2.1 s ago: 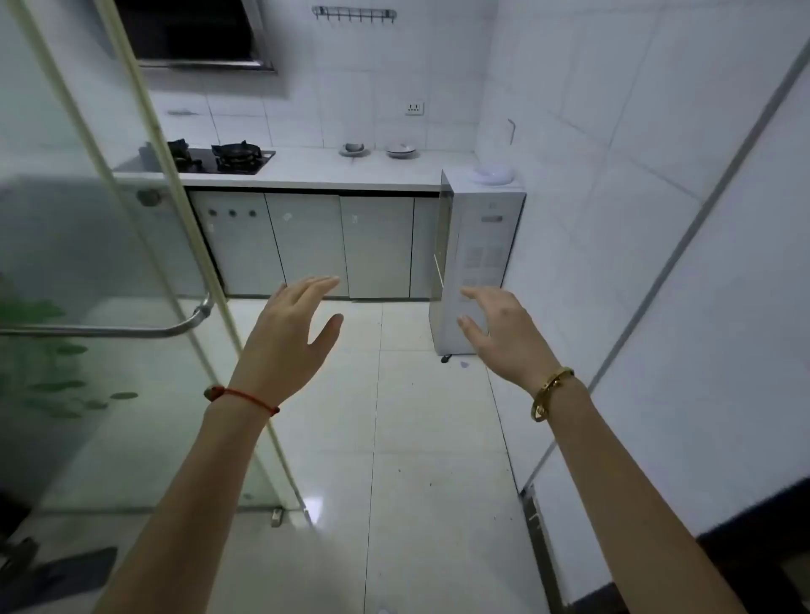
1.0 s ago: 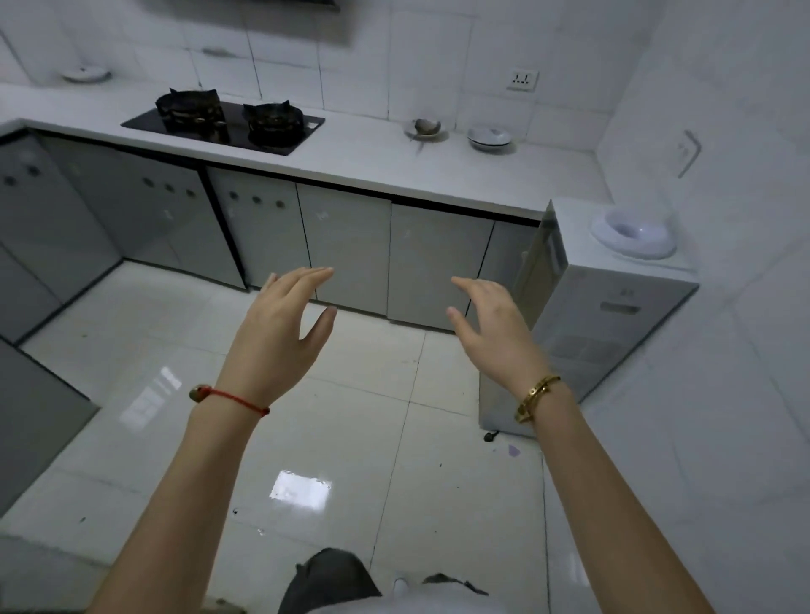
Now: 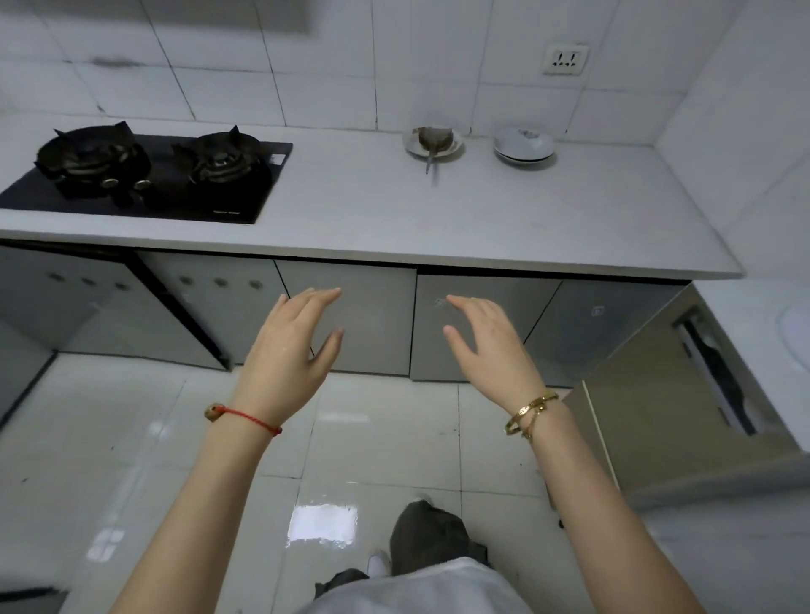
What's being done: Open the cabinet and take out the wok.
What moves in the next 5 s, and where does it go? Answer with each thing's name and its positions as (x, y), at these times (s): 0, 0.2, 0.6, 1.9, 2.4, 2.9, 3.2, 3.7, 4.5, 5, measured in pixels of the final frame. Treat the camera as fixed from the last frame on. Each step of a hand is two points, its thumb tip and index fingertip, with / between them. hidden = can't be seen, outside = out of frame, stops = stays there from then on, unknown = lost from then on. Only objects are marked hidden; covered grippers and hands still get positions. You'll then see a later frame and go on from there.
grey cabinet door with black frame: (471, 324) (471, 324) (471, 324) (471, 324) (477, 318) (472, 333) (479, 353) (517, 376) (569, 378) (572, 376)
left hand: (338, 330)/(335, 292) (346, 291)/(344, 258) (367, 255)/(365, 230) (405, 319)/(405, 303) (417, 310)/(414, 291) (419, 323)/(418, 317) (433, 355)/(428, 353) (485, 410)/(493, 395) (570, 438)/(587, 415) (572, 437)/(591, 416)
right hand: (449, 324)/(451, 296) (446, 294)/(449, 272) (453, 263)/(455, 248) (429, 303)/(432, 294) (427, 275)/(424, 273) (425, 296)/(423, 295) (437, 324)/(440, 333) (501, 376)/(512, 373) (623, 414)/(633, 399) (628, 413)/(639, 398)

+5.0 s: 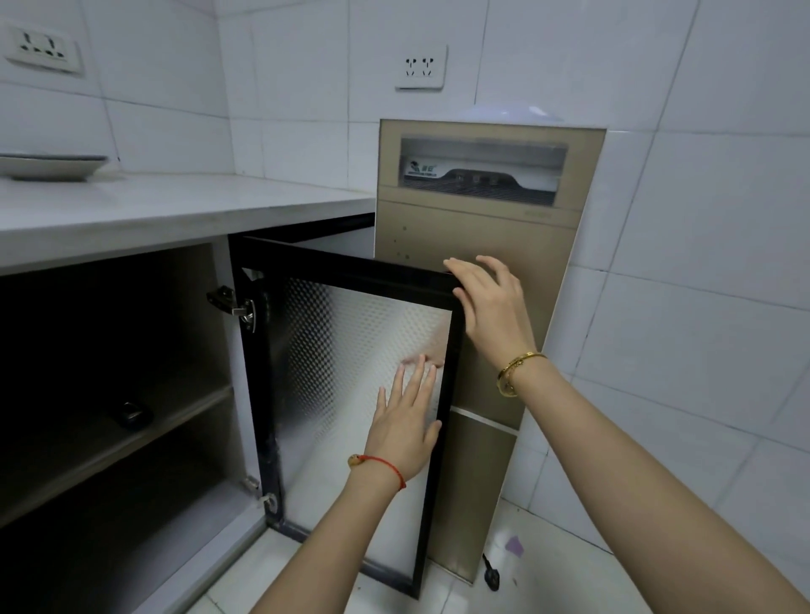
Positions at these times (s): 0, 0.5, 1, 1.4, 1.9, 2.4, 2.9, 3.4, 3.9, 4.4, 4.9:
grey cabinet door with black frame: (351, 408) (350, 424) (375, 389) stops
black wok with long handle: (82, 371) (82, 371) (82, 371) (82, 371) (61, 371) (68, 367) (71, 370) (98, 350) outside outside hidden
left hand: (437, 413)/(429, 360) (346, 419)/(337, 374) (119, 458)/(102, 421) (54, 417)/(42, 403) (80, 384)/(98, 387) (91, 395)/(100, 400) (108, 439)/(129, 438) (139, 474)/(190, 473) (20, 294)/(206, 359) unknown
right hand: (463, 290)/(453, 263) (413, 321)/(396, 268) (186, 389)/(189, 365) (106, 392)/(120, 376) (91, 392)/(99, 405) (84, 412)/(86, 417) (93, 466)/(100, 483) (112, 528)/(120, 566) unknown

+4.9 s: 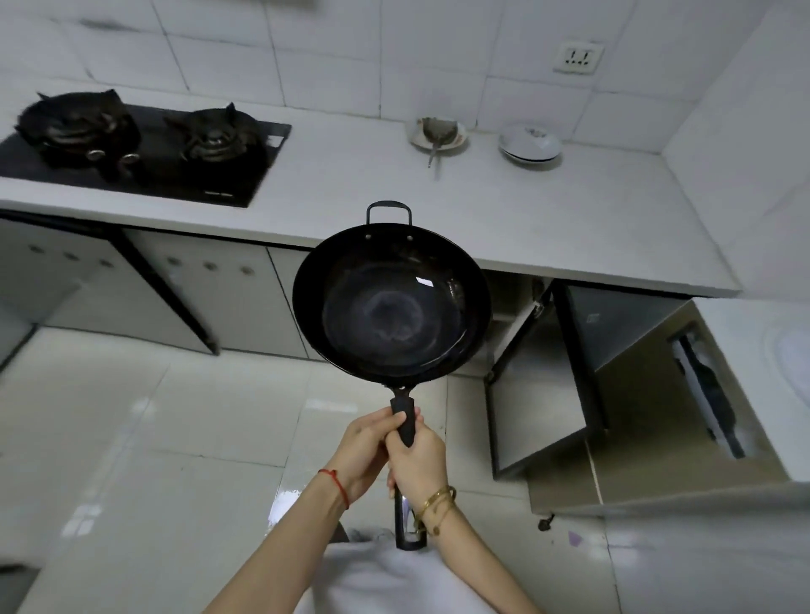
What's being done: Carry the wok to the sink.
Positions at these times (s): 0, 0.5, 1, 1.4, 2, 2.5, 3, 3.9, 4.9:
black wok with long handle: (392, 305) (196, 298) outside outside outside outside outside outside outside
left hand: (407, 416)/(424, 419) (266, 392)/(283, 384) (21, 366)/(46, 358) outside outside outside outside outside outside
right hand: (394, 426)/(390, 427) (259, 408)/(259, 415) (12, 383)/(17, 392) outside outside outside outside outside outside

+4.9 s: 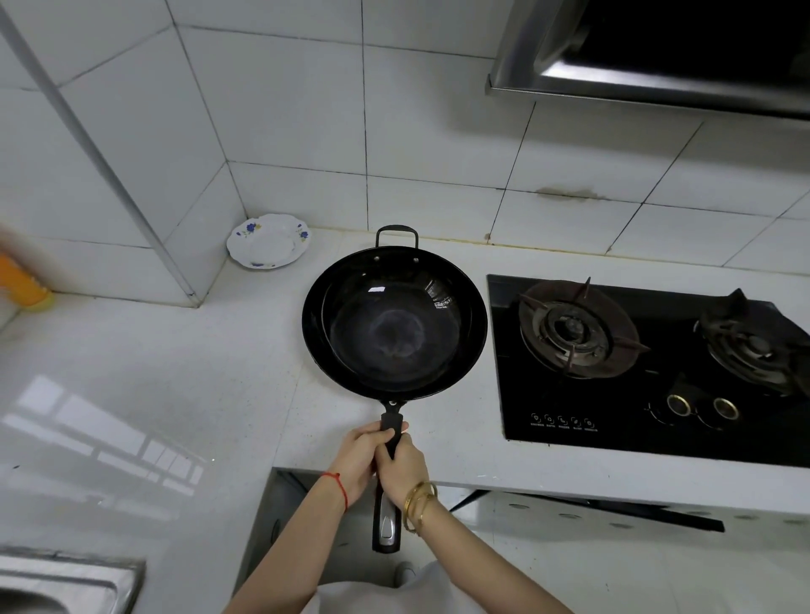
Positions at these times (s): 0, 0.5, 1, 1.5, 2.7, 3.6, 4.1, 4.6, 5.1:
black wok with long handle: (395, 324) (398, 326) (398, 326) (398, 326) (392, 322) (281, 397) outside outside outside
left hand: (394, 437)/(406, 426) (354, 420)/(347, 397) (350, 455)/(339, 424) (359, 435)/(354, 416) (402, 427)/(412, 431) (380, 506)/(390, 502) outside outside outside
right hand: (380, 438)/(383, 440) (424, 430)/(431, 406) (451, 452)/(451, 423) (436, 436)/(439, 418) (385, 443)/(379, 448) (372, 532)/(364, 530) outside outside outside

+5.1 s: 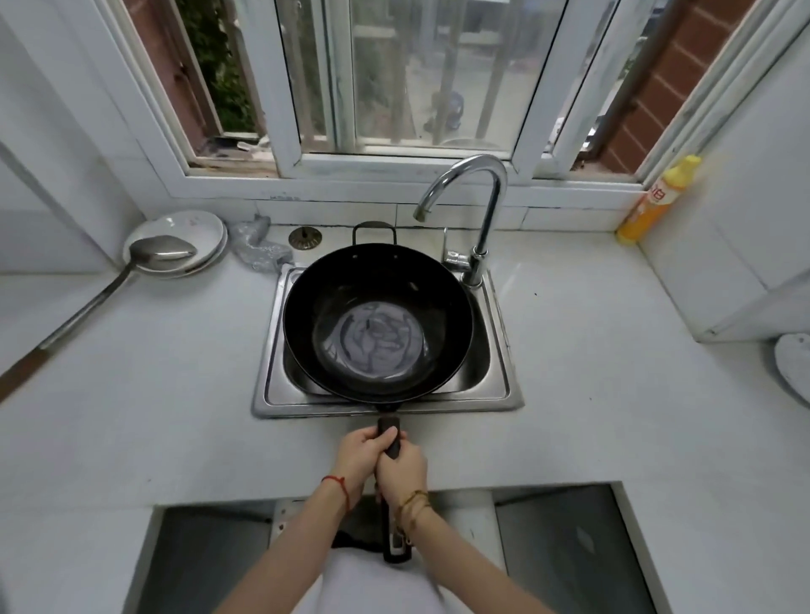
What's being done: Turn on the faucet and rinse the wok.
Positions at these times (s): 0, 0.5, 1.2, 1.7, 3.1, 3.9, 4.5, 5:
black wok with long handle: (378, 324) (378, 321) (382, 321) (383, 316) (383, 320) (382, 322) (388, 305) (369, 298)
left hand: (396, 434)/(405, 437) (390, 429)/(401, 432) (392, 428)/(399, 429) (393, 429)/(405, 429) (394, 427)/(402, 432) (396, 428)/(407, 432) (415, 424)/(427, 422) (405, 409)/(411, 417)
right hand: (377, 446)/(372, 450) (378, 440)/(371, 447) (434, 366)/(434, 378) (450, 260)/(445, 250) (407, 421)/(421, 439) (377, 445)/(375, 454) (398, 439)/(393, 441) (390, 431)/(387, 444)

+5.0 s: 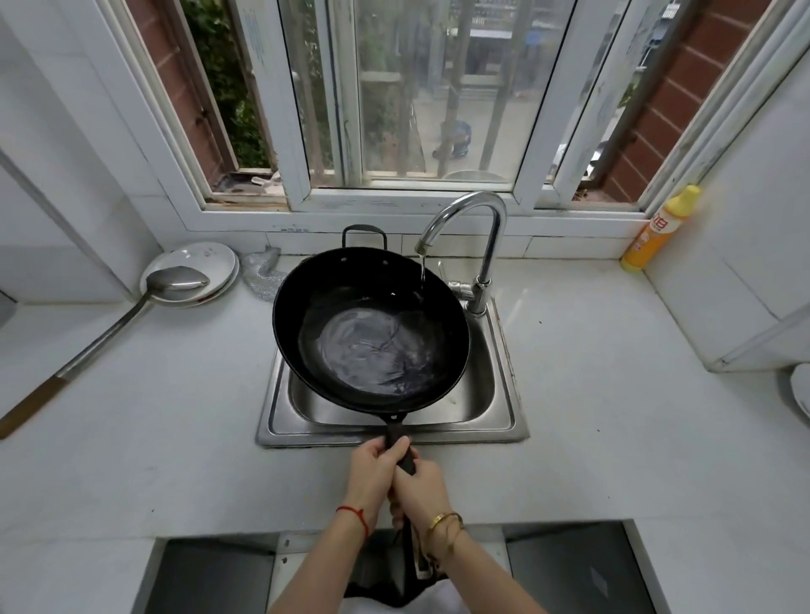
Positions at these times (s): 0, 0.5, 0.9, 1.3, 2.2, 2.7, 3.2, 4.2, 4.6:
black wok with long handle: (371, 330) (372, 343) (363, 339) (371, 345) (341, 312) (347, 317) (346, 324) (373, 325) (396, 316)
left hand: (407, 441)/(413, 449) (411, 452)/(423, 451) (410, 449)/(415, 462) (411, 444)/(422, 447) (380, 433)/(372, 452) (378, 430)/(371, 449) (388, 434)/(395, 446) (406, 429)/(404, 434) (423, 418)/(416, 423)
right hand: (391, 464)/(387, 478) (394, 475)/(393, 468) (394, 474)/(391, 485) (395, 471)/(391, 475) (358, 459)/(379, 481) unknown

